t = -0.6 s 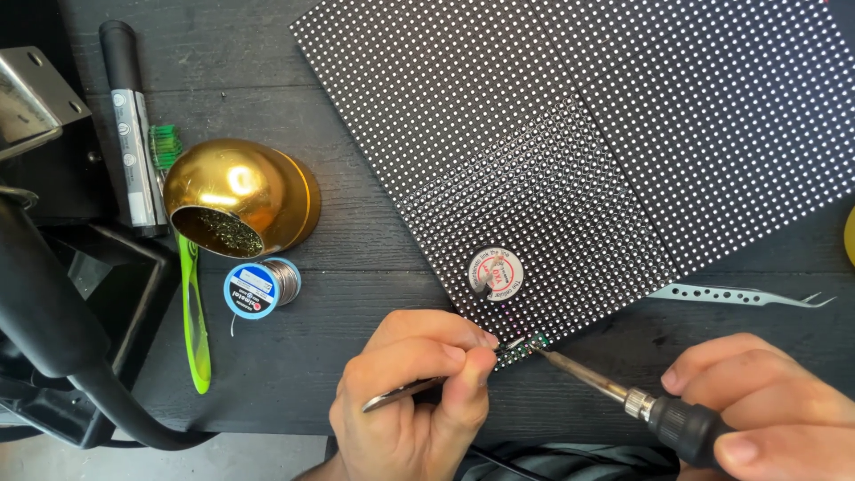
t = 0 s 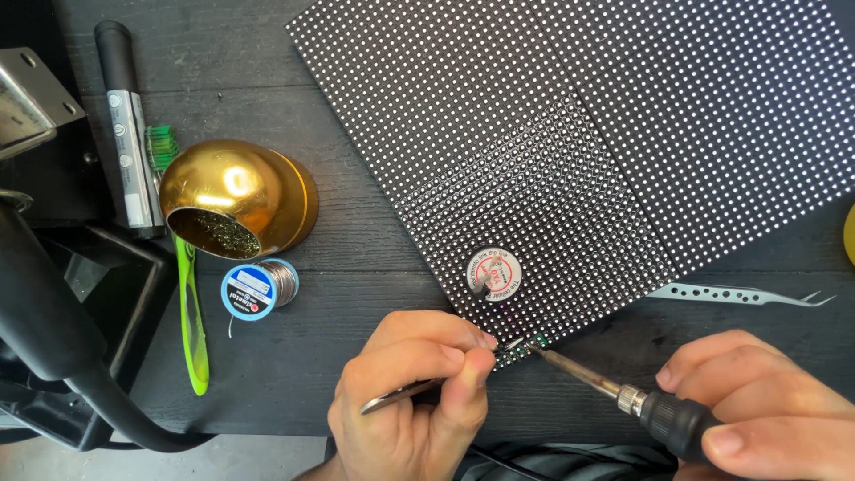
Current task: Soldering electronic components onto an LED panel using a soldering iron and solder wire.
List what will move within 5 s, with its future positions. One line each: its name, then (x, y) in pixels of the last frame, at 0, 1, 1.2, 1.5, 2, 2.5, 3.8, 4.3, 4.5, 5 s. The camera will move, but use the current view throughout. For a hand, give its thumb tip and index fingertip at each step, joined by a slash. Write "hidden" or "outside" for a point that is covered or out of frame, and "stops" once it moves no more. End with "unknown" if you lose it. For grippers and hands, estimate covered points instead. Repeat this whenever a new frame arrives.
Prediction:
soldering iron: (633, 401) (637, 401) (649, 405) (663, 412) (663, 415) (716, 421) (746, 419) (734, 426) stops
black metal tweezers: (425, 385) (422, 386) (425, 387) (423, 378) (398, 398) (406, 408) (448, 393) (460, 359) stops
small round tin with red and white label: (494, 274) (494, 274) (494, 274) (494, 274) (494, 274) (495, 269) (489, 225) stops
left hand: (481, 362)/(453, 365) (480, 363)/(453, 366) (468, 377)/(434, 363) (419, 408)/(414, 385) (442, 365)/(446, 378) (410, 434)/(416, 402) (482, 381)/(486, 340) (491, 353)/(486, 337) (494, 344)/(493, 334) (501, 345)/(504, 340)
right hand: (678, 476)/(722, 443) (673, 473)/(731, 449) (672, 463)/(747, 452) (684, 465)/(769, 463) (686, 454)/(767, 469) outside (810, 453)/outside (747, 454)/(751, 479) (731, 433)/(752, 477) (725, 429)/outside

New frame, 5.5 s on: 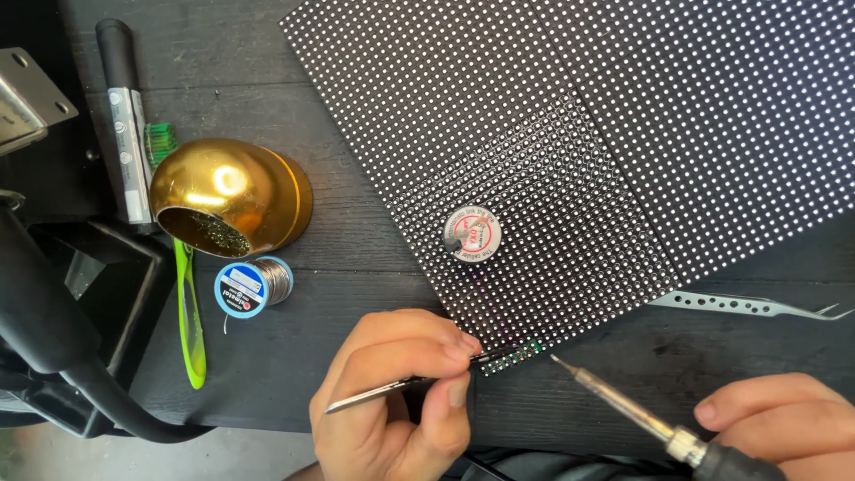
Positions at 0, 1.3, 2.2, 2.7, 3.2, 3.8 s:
soldering iron: (685, 446) (631, 425) (630, 425) (634, 423) (647, 427) (655, 428)
right hand: outside outside/(700, 479) outside outside outside outside

